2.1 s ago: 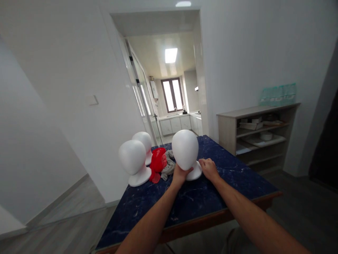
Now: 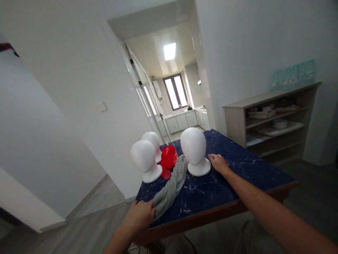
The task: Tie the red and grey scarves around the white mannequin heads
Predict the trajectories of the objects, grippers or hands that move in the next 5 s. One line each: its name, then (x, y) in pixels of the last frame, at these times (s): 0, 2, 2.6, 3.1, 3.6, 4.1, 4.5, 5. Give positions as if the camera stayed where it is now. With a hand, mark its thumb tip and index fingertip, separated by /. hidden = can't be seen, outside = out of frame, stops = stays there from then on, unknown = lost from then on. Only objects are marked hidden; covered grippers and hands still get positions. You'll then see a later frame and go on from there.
grey scarf: (172, 187) (189, 152) (210, 122) (207, 121) (210, 165) (210, 170) (210, 170) (206, 172)
left hand: (155, 210)/(154, 215) (172, 118)/(168, 105) (142, 119)/(143, 112) (157, 122)/(157, 119) (163, 157)/(164, 154) (183, 174)/(185, 168) (179, 177)/(182, 169) (203, 177)/(205, 167)
right hand: (209, 155)/(207, 158) (194, 163)/(194, 163) (223, 124)/(224, 125) unknown

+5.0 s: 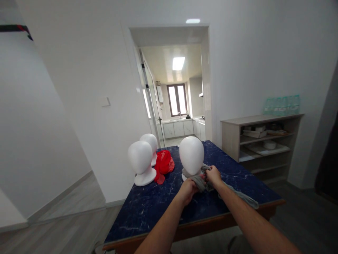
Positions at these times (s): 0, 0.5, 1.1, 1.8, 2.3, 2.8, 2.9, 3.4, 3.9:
grey scarf: (202, 181) (198, 181) (196, 178) (196, 178) (196, 183) (196, 187) (197, 187) (205, 184) (208, 176)
left hand: (199, 186)/(201, 176) (194, 178)/(195, 171) (199, 182)/(199, 175) (201, 181)/(199, 175) (196, 177)/(194, 175) (196, 177)/(194, 174) (196, 178)/(194, 175) (197, 177)/(194, 175) (193, 179)/(189, 178)
right hand: (205, 171)/(206, 169) (201, 174)/(202, 174) (196, 183)/(195, 175) (202, 182)/(200, 173) (207, 175)/(203, 175) (203, 193)/(200, 189) (204, 193)/(202, 191) (220, 192)/(217, 190) (224, 176)/(224, 176)

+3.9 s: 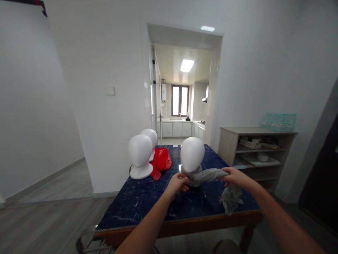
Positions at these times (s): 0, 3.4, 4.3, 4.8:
white mannequin head: (192, 157) hidden (206, 141) (206, 141)
grey scarf: (207, 176) (205, 150) stops
left hand: (190, 178)/(186, 176) (189, 180)/(189, 176) (147, 174)/(141, 178) (146, 165)/(137, 159)

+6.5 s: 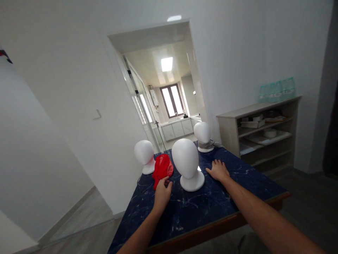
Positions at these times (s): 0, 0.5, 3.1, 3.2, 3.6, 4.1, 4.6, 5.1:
bright red scarf: (162, 166) (162, 164) (315, 129) (295, 141) (222, 179) (206, 191) (202, 183) (208, 178)
coral pink scarf: (156, 185) (156, 185) (167, 180) (166, 180) (163, 179) stops
left hand: (171, 182)/(169, 178) (166, 172)/(163, 177) (176, 168)/(172, 169) unknown
right hand: (206, 168)/(213, 162) (207, 168)/(213, 162) (273, 105)/(277, 120) (255, 125)/(259, 138) (212, 183)/(222, 189) (196, 178)/(202, 192) (200, 191)/(197, 188) (207, 183)/(203, 182)

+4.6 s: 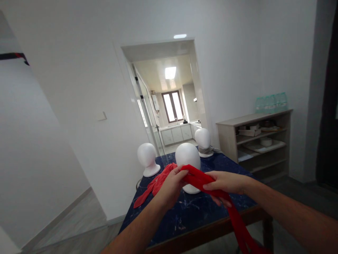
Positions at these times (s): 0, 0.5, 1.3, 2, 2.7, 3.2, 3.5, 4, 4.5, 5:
bright red scarf: (205, 183) (211, 178) (209, 141) (208, 179) (206, 184) (198, 191) (196, 188) (197, 192) (199, 197) (196, 195)
left hand: (190, 171)/(194, 173) (191, 158)/(185, 166) (161, 137)/(166, 136) (176, 185)/(176, 182) (203, 188)/(201, 182) (201, 192)/(203, 185) (201, 192)/(204, 185) (199, 190)/(199, 185) (194, 188)/(193, 188) (196, 186)/(196, 184)
right hand: (204, 189)/(200, 188) (210, 182)/(206, 183) (212, 143)/(216, 148) (205, 171)/(204, 170) (203, 174)/(202, 174) (197, 183)/(195, 184) (195, 191)/(194, 184) (204, 187)/(202, 187) (204, 184)/(200, 184) (198, 200)/(197, 196)

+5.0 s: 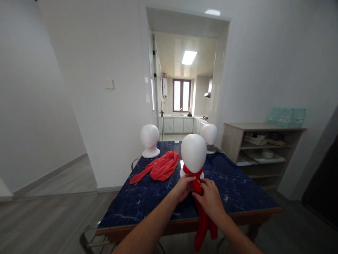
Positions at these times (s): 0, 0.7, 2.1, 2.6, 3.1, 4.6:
white mannequin head: (194, 156) (194, 156) (194, 157) (194, 156) (197, 155) (222, 147)
bright red scarf: (198, 186) (211, 189) (224, 175) (206, 173) (219, 174) (219, 174)
left hand: (197, 178)/(198, 176) (195, 175)/(199, 176) (194, 187)/(188, 161) (194, 186)/(187, 160) (194, 184)/(188, 162) (191, 176)/(188, 168)
right hand: (196, 191)/(195, 187) (222, 189)/(221, 195) (256, 179)/(255, 178) (209, 174)/(208, 165) (191, 169)/(196, 160) (218, 167)/(230, 161)

